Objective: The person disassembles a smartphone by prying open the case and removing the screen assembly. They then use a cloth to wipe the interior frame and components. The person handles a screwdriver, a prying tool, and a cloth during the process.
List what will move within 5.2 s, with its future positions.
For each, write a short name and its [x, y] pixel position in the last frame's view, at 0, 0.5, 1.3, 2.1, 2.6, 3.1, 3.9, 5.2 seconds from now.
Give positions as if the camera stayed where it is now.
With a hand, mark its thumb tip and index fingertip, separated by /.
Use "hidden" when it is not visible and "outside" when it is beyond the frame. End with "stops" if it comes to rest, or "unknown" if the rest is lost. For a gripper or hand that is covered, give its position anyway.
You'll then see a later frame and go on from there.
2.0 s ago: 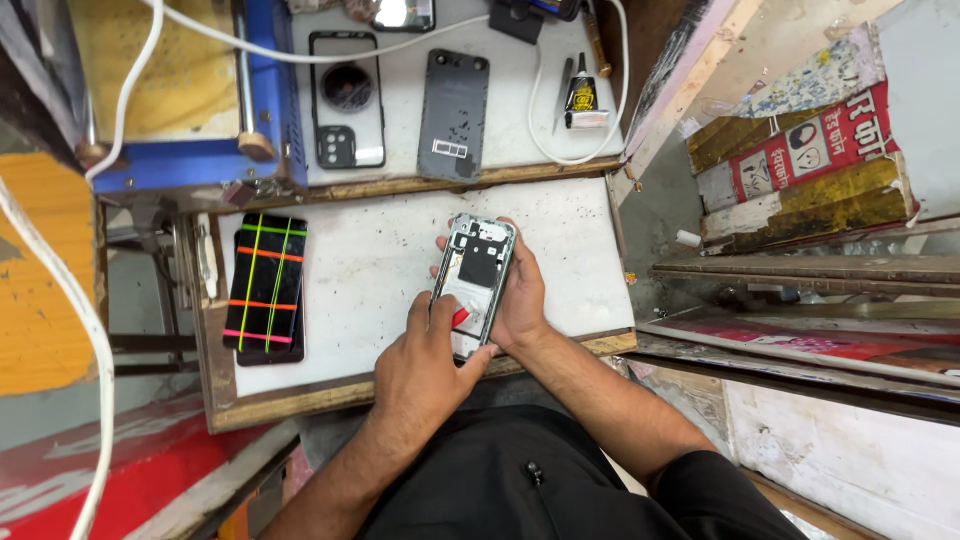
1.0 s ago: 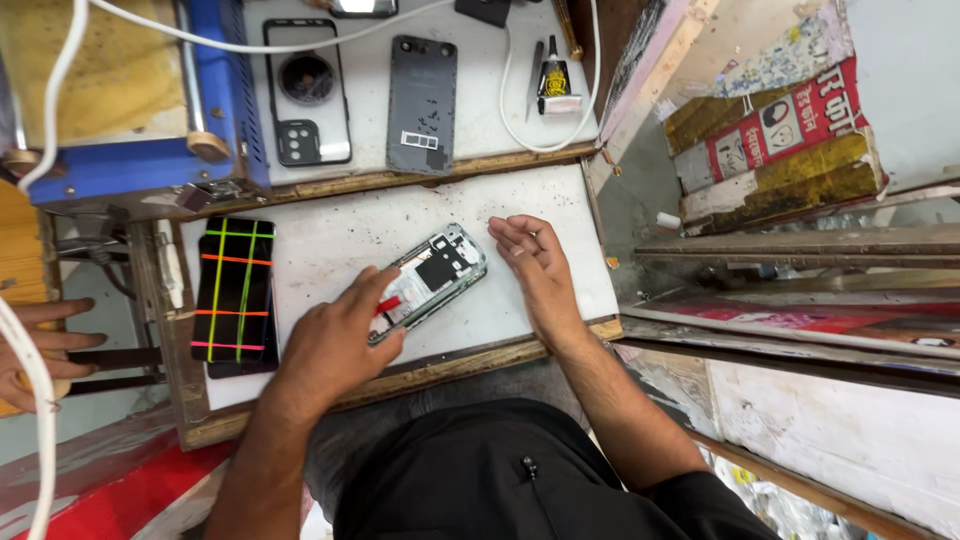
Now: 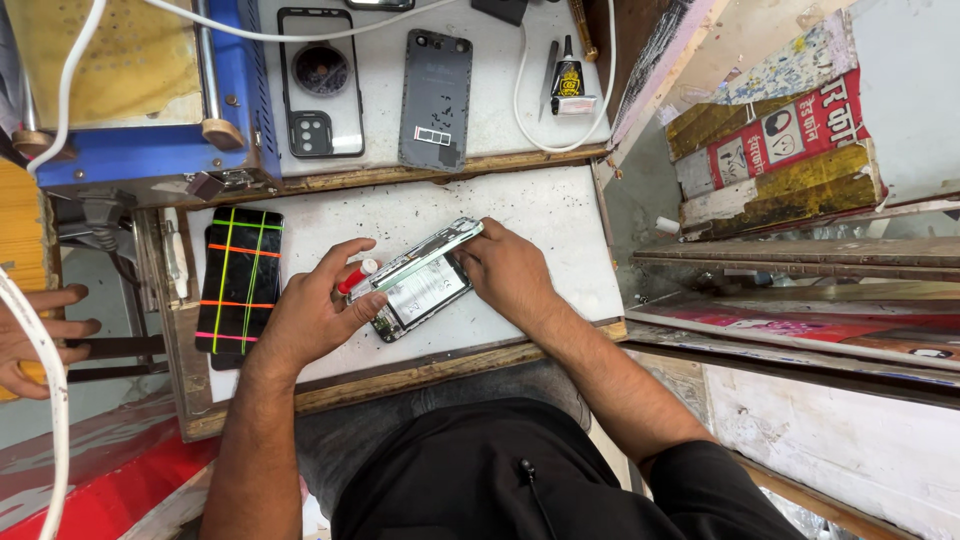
phone chassis with circuit board: [420, 291] [418, 289] [419, 284] [410, 287] [412, 288] [421, 283] [418, 285] [437, 249]
light green phone mid-frame: [417, 258] [415, 253] [388, 235] [370, 240] [375, 196] [435, 90] [432, 100] [432, 100]
red screwdriver: [351, 280] [347, 280] [304, 265] [275, 267] [276, 227] [370, 134] [326, 222] [321, 233]
white-labelled phone battery: [422, 289] [418, 288] [416, 285] [406, 290] [407, 291] [413, 287] [411, 289] [429, 254]
left hand: [385, 298]/[369, 247] [378, 289]/[367, 247] [326, 258]/[325, 258] [294, 257]/[287, 259] [312, 228]/[302, 208] [410, 135]/[391, 115] [381, 281]/[359, 235] [456, 281]/[457, 254]
right hand: [460, 258]/[461, 249] [460, 255]/[460, 250] [459, 274]/[459, 230] [456, 306]/[452, 248] [456, 305]/[455, 248] [454, 306]/[459, 253] [505, 228]/[494, 209] [474, 230]/[447, 231]

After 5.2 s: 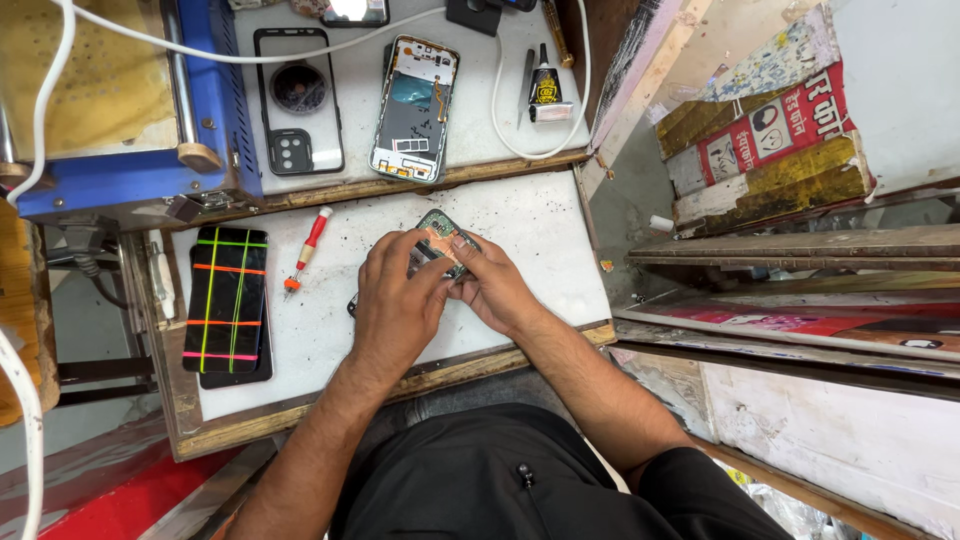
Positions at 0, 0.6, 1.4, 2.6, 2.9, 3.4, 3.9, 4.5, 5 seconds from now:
left hand: [446, 289]/[446, 262] [450, 277]/[449, 259] [432, 299]/[407, 257] [357, 281]/[370, 262] [357, 281]/[373, 262] [363, 281]/[372, 255] [359, 278]/[371, 251] [375, 289]/[380, 264] [390, 298]/[387, 282]
right hand: [462, 238]/[436, 240] [460, 237]/[433, 238] [456, 245]/[435, 233] [476, 233]/[433, 240] [476, 232]/[428, 238] [472, 240]/[418, 249] [464, 247]/[422, 262] [473, 233]/[432, 241] [412, 319]/[418, 255]

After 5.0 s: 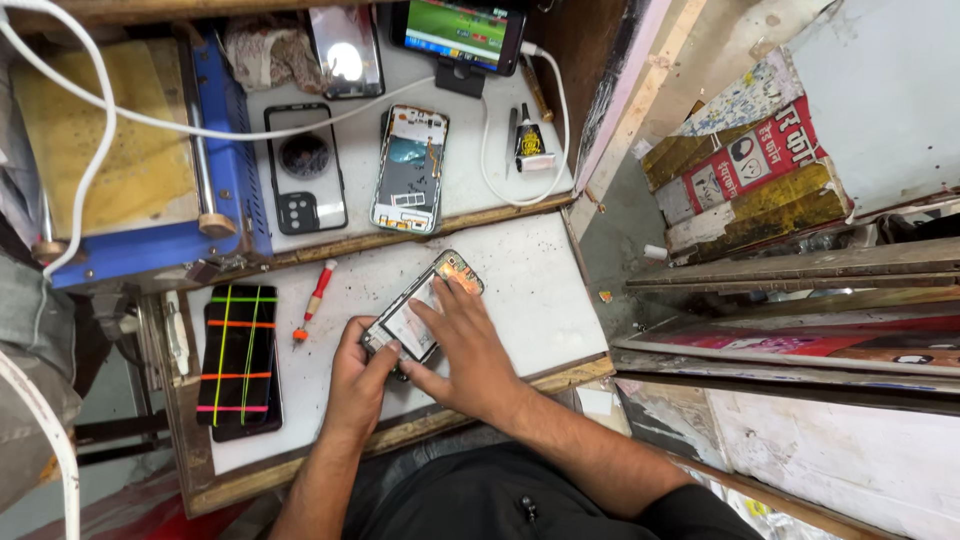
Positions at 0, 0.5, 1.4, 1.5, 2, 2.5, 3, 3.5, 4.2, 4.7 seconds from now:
metal tweezers: [510, 141] [510, 141] [510, 141] [510, 141] [510, 141] [500, 127] [497, 283] [441, 341] [364, 378] [347, 365]
left hand: [394, 342]/[390, 326] [395, 341]/[392, 330] [393, 335]/[392, 321] [389, 336]/[390, 322] [374, 361]/[350, 332] [363, 360]/[360, 347] [369, 372]/[362, 355] [357, 376]/[354, 361] [369, 369]/[373, 367] [349, 357]/[360, 360]
right hand: [416, 362]/[420, 299] [405, 353]/[395, 292] [412, 360]/[403, 309] [422, 365]/[410, 318] [503, 218]/[502, 204] [513, 163]/[511, 149] [491, 286]/[488, 280] [435, 357]/[430, 339] [437, 351]/[425, 330] [411, 374]/[398, 325]

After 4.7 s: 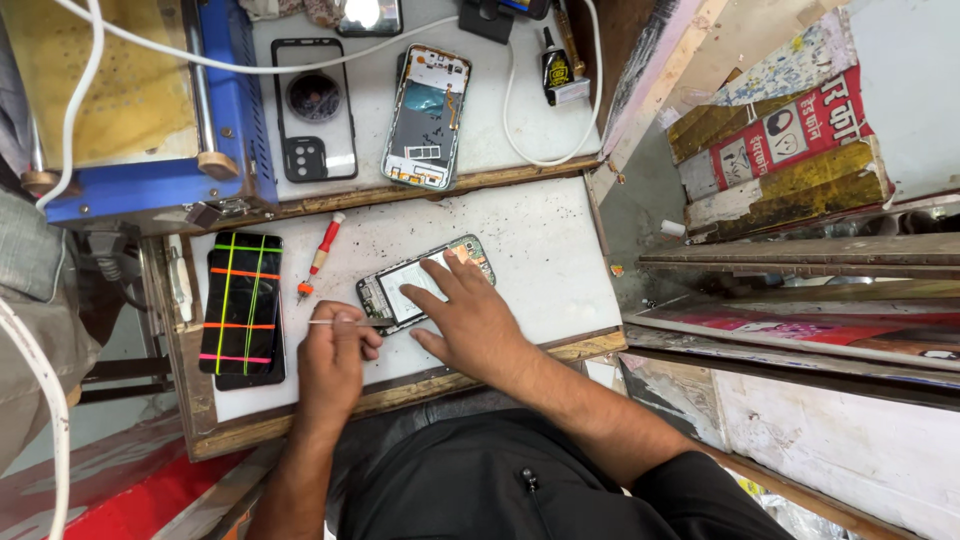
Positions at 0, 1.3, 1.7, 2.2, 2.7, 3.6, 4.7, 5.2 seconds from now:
phone chassis with circuit board: [425, 283] [426, 251] [424, 252] [424, 249] [420, 256] [405, 290] stops
metal tweezers: [353, 322] [364, 300] [372, 295] [401, 270] [345, 283] [324, 324] [363, 331] [383, 334]
white-labelled phone battery: [417, 287] [429, 260] [428, 259] [425, 257] [423, 264] [407, 293] stops
left hand: [354, 314]/[366, 318] [370, 295]/[367, 281] [382, 288]/[374, 275] [405, 279]/[394, 267] [356, 270]/[376, 263] [325, 309]/[340, 313] [367, 328]/[367, 333] [394, 353]/[397, 335]
right hand: [417, 335]/[405, 285] [404, 271]/[428, 214] [402, 271]/[427, 218] [406, 275]/[429, 220] [397, 281]/[424, 228] [407, 304]/[388, 264] [408, 327]/[386, 287] [407, 324]/[387, 284]

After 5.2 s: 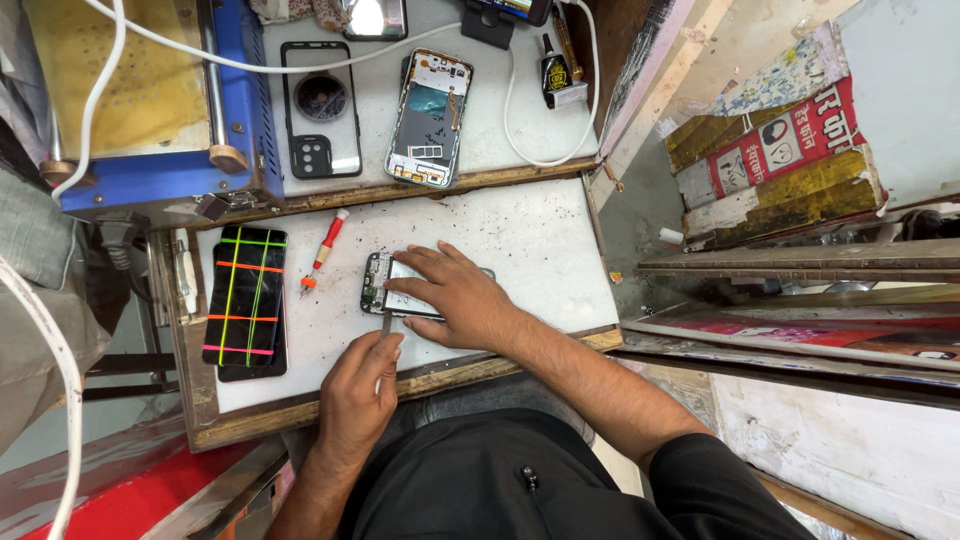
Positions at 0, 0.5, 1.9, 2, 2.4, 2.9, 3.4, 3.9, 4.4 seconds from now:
metal tweezers: [384, 330] [353, 346] [373, 327] [379, 327] [393, 331] [350, 319] [374, 325] stops
white-labelled phone battery: [410, 291] [409, 293] [410, 291] [409, 290] [411, 291] [414, 288] [429, 266] [419, 129] [426, 132]
left hand: [394, 351]/[397, 333] [361, 346]/[357, 324] [376, 331]/[374, 330] [385, 335]/[382, 328] [393, 339]/[393, 323] [378, 318]/[375, 310] [398, 316]/[394, 308] [395, 310]/[395, 302] [398, 309]/[399, 301]
right hand: [408, 323]/[388, 283] [412, 320]/[390, 279] [412, 325]/[392, 288] [412, 324]/[392, 286] [413, 324]/[388, 278] [412, 321]/[408, 277] [419, 298]/[421, 257] [424, 165]/[395, 123] [405, 164]/[410, 142]

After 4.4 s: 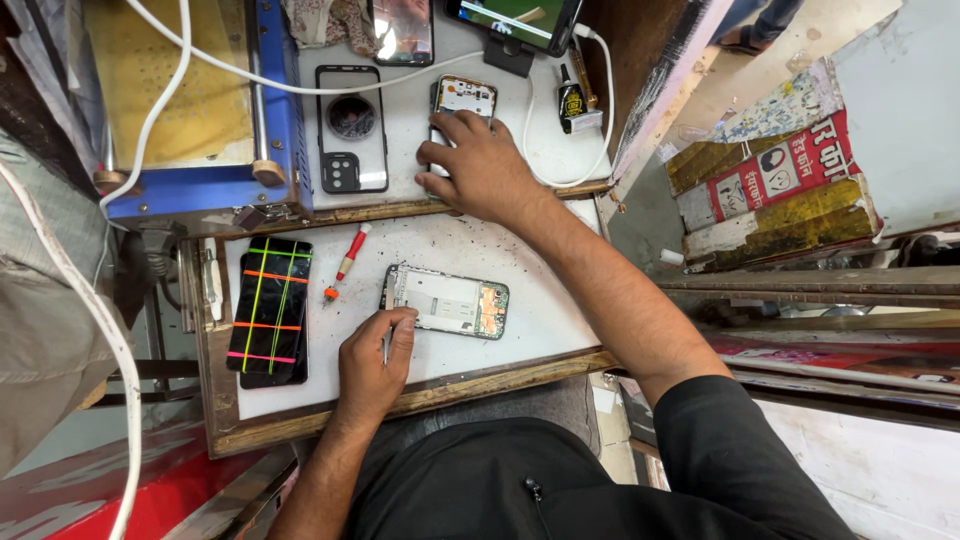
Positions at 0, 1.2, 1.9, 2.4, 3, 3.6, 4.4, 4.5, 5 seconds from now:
phone chassis with circuit board: [444, 301] [444, 301] [444, 301] [444, 301] [444, 301] [444, 301] [444, 301] [444, 301] [471, 307]
metal tweezers: [390, 332] [389, 330] [400, 327] [400, 328] [392, 332] [372, 334] [339, 326] [326, 310] [329, 327]
white-labelled phone battery: [446, 152] [468, 156] stops
black smartphone: [402, 29] [402, 29] [402, 29] [401, 11] [591, 129] [596, 168] stops
left hand: [410, 321]/[411, 314] [393, 334]/[396, 322] [408, 324]/[411, 312] [408, 327]/[411, 317] [398, 333]/[400, 323] [375, 334]/[378, 324] [347, 337]/[343, 322] [345, 341]/[336, 319] [415, 332]/[401, 293]
right hand: [422, 181]/[427, 160] [468, 112]/[452, 105] outside outside [606, 155]/[603, 139] [607, 185]/[598, 175] [483, 336]/[484, 291] [474, 348]/[474, 286] [510, 324]/[526, 259]

